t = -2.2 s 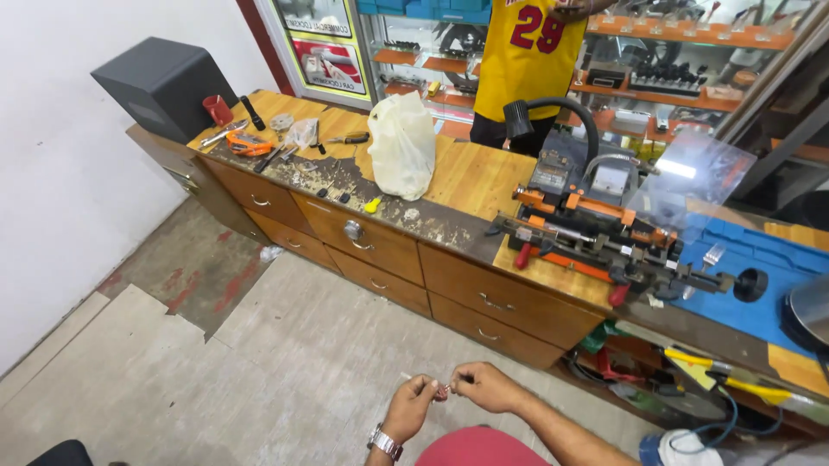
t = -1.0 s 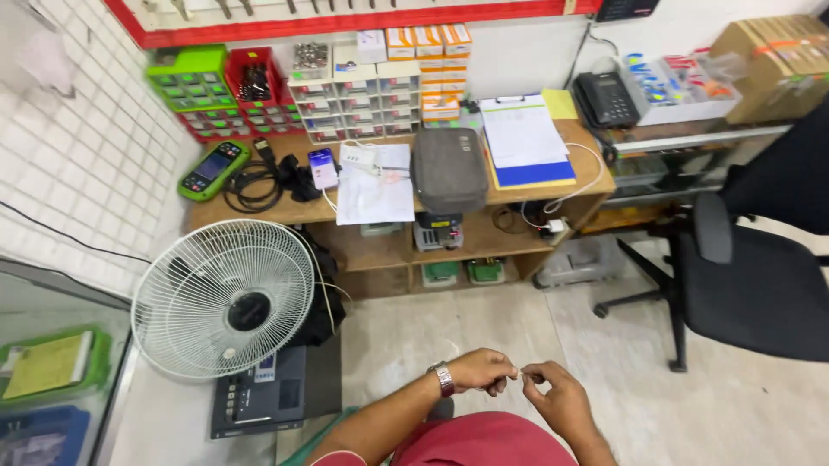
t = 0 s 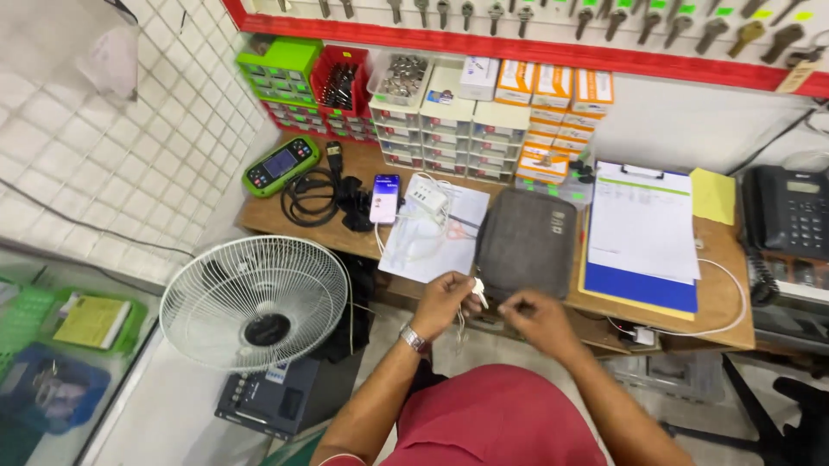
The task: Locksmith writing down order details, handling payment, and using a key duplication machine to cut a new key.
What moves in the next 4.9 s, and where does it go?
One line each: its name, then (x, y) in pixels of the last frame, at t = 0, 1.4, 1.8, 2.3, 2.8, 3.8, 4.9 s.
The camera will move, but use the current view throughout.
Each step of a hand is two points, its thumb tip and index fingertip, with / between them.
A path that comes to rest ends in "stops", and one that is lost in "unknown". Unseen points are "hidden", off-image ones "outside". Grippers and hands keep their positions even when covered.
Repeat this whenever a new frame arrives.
silver key with white string loop: (477, 291) (397, 142) (375, 220) (347, 251) (345, 260) stops
left hand: (474, 283)/(475, 285) (396, 133)/(401, 140) (377, 196)/(382, 201) (345, 225)/(351, 228) (341, 236)/(347, 240) (344, 241)/(349, 245) (346, 246)/(349, 250)
right hand: (503, 308)/(506, 303) (460, 173)/(462, 175) (334, 63)/(338, 63) outside outside outside outside

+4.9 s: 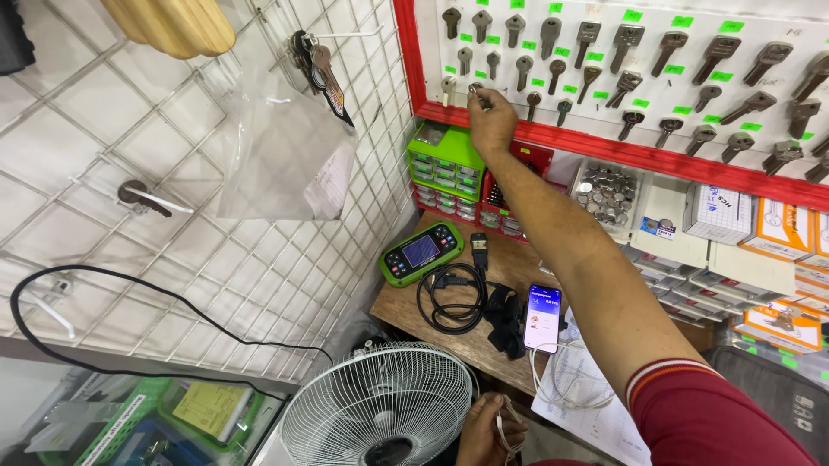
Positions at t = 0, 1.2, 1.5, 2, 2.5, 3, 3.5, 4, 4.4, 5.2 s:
silver key with white string loop: (504, 422) (507, 431) (538, 419) outside outside outside outside outside outside hidden
silver key blank: (478, 95) (477, 110) (546, 216) outside outside outside outside outside hidden hidden
left hand: (501, 395)/(503, 400) (504, 401)/(507, 407) (546, 391)/(546, 400) outside outside outside outside outside outside unknown
right hand: (471, 97)/(472, 91) (477, 110)/(476, 113) (551, 205)/(552, 212) outside outside outside outside outside unknown

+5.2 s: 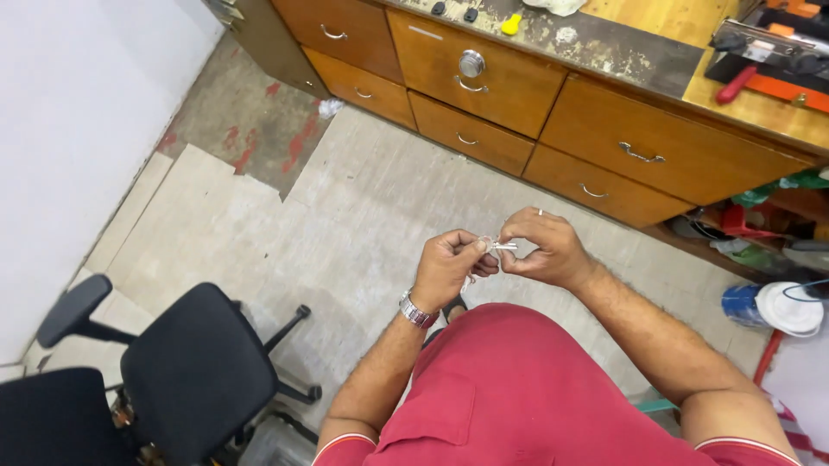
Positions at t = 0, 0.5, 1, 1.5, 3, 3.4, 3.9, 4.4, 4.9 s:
silver key with white string loop: (490, 247) (523, 141) (594, 51) (590, 4) outside outside outside outside (623, 4)
silver key blank: (500, 246) (536, 136) (612, 42) (604, 2) outside outside outside outside outside
left hand: (487, 244)/(489, 247) (523, 138)/(523, 146) (595, 46)/(590, 57) outside/(589, 11) outside outside outside outside (627, 1)/(623, 8)
right hand: (497, 247)/(503, 244) (534, 131)/(541, 128) (613, 36)/(621, 26) (604, 1)/outside outside outside outside stops

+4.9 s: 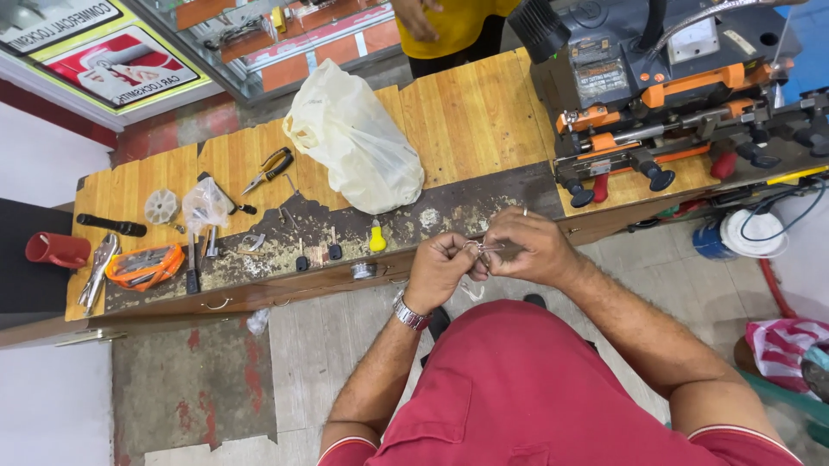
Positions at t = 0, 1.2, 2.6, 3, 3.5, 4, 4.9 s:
silver key with white string loop: (477, 251) (467, 271) (493, 252) (520, 260) (534, 206) (542, 179) (548, 176)
silver key blank: (487, 246) (475, 246) (501, 251) (532, 255) (607, 238) (613, 197) hidden
left hand: (479, 249)/(480, 253) (458, 243)/(472, 244) (494, 256)/(496, 256) (529, 260)/(525, 262) (545, 197)/(540, 195) (545, 176)/(546, 177) (554, 177)/(560, 162)
right hand: (482, 251)/(488, 245) (470, 250)/(479, 240) (499, 252)/(498, 252) (538, 255)/(529, 250) (617, 245)/(604, 228) (589, 190)/(589, 183) (575, 174)/(569, 169)

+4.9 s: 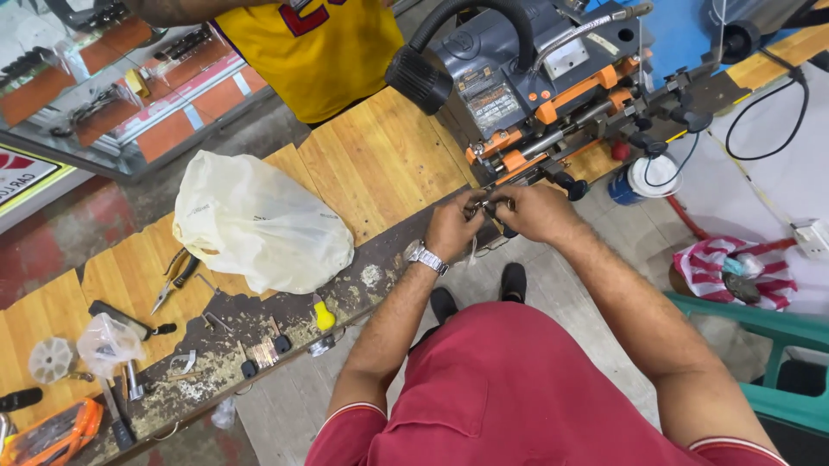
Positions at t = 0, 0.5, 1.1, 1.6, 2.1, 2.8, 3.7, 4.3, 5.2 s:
left hand: (481, 212)/(483, 194) (479, 210)/(490, 199) (477, 211)/(489, 200) (485, 221)/(471, 182) (476, 229)/(492, 191) (468, 212)/(491, 199) (467, 217)/(490, 202) (468, 220)/(491, 201) (473, 225)/(481, 172)
right hand: (500, 208)/(493, 201) (509, 236)/(513, 240) (508, 217)/(503, 241) (517, 220)/(503, 243) (512, 219)/(499, 238) (508, 220)/(501, 237) (507, 223)/(505, 250) (507, 225)/(506, 252) (504, 220)/(515, 246)

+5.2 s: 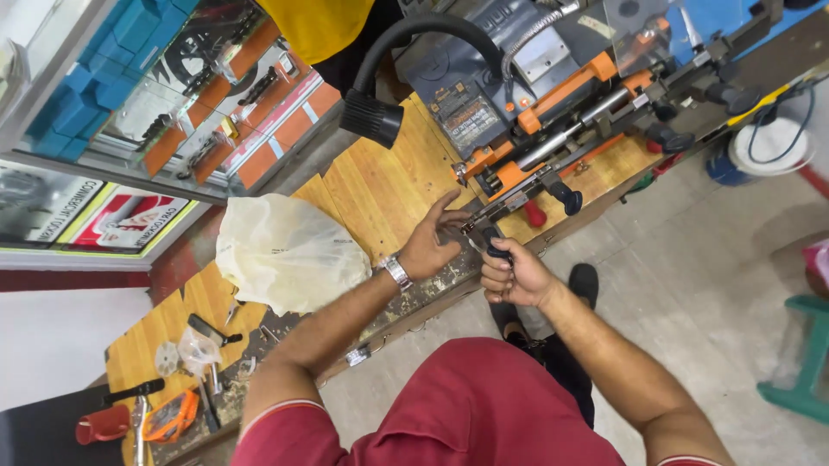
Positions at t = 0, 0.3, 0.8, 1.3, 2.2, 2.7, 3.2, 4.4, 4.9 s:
silver key with white string loop: (462, 227) (454, 226) (456, 225) (463, 229) (472, 235) (467, 236) (466, 236) (469, 239) (470, 242)
key machine clamp with black knob: (496, 249) (482, 233) (484, 230) (498, 248) stops
left hand: (456, 247)/(460, 191) (456, 243)/(441, 228) (460, 241)/(443, 227) (466, 242)/(461, 208) (469, 246)/(478, 222) (471, 248)/(477, 228) stops
right hand: (494, 238)/(508, 265) (481, 223)/(494, 246) (486, 220)/(499, 243) (499, 238)/(512, 264) (495, 240)/(503, 265) (498, 240)/(502, 268) (497, 243)/(502, 269) (484, 254)/(505, 269) (490, 245)/(502, 273)

